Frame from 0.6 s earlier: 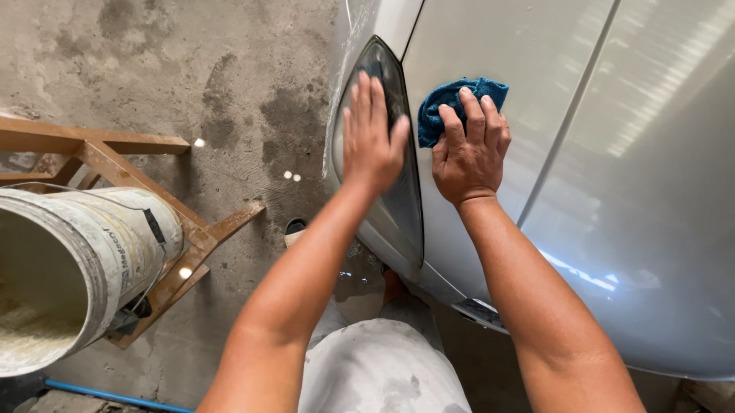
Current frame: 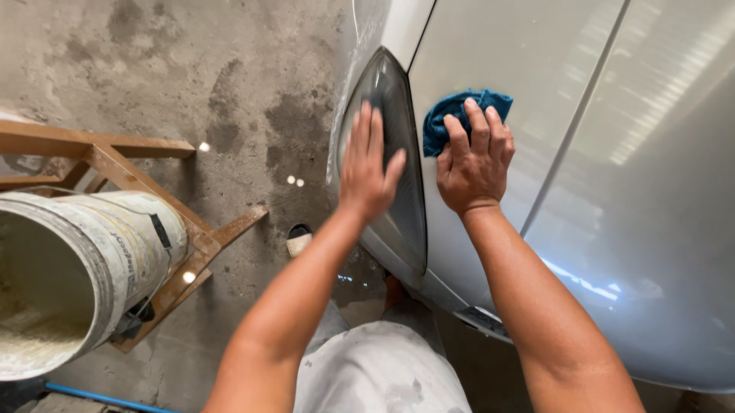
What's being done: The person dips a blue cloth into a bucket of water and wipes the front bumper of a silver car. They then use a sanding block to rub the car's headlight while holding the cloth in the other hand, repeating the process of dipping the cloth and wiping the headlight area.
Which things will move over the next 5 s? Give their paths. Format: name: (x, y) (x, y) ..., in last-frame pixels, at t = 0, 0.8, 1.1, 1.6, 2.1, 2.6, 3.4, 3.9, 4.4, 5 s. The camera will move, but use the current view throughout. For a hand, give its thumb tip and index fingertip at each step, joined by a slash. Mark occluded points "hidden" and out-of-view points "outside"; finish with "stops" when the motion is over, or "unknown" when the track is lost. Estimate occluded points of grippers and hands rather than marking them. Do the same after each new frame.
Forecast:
blue cloth: (464, 116) (462, 116) (464, 117) (464, 117) (464, 117) (465, 116) (397, 76) (415, 113) (456, 73) (458, 73)
small dark sanding block: hidden hidden hidden hidden hidden hidden (347, 188) (347, 146) (349, 140) (375, 77)
left hand: (403, 154)/(373, 111) (419, 154)/(389, 108) (424, 187)/(394, 140) (425, 171)/(395, 123) (429, 151)/(394, 104) (435, 144)/(399, 98) (346, 202)/(343, 174) (345, 159)/(344, 132) (346, 154)/(344, 126) (363, 117)/(366, 80)
right hand: (449, 146)/(448, 118) (448, 148)/(447, 120) (449, 148)/(448, 120) (449, 148)/(448, 120) (448, 149)/(447, 119) (447, 148)/(448, 119) (381, 118)/(379, 79) (417, 138)/(407, 132) (445, 103)/(442, 78) (446, 104)/(444, 79)

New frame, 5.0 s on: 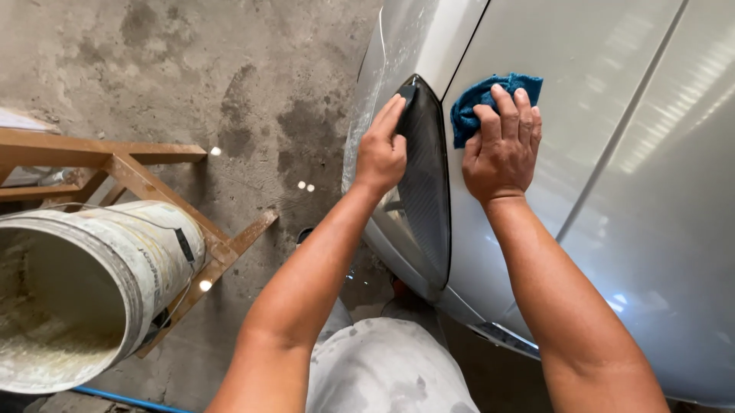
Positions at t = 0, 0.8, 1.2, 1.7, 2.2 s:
blue cloth: (493, 103) (491, 104) (491, 103) (491, 102) (431, 103)
small dark sanding block: (405, 101) (383, 137) (379, 162) (386, 145) (337, 222)
left hand: (391, 140)/(396, 103) (380, 167)/(379, 134) (378, 181)/(371, 151) (382, 180)/(374, 143) (328, 237)/(335, 214)
right hand: (479, 132)/(478, 108) (478, 134)/(475, 109) (477, 132)/(476, 108) (477, 133)/(476, 107) (416, 137)/(419, 108)

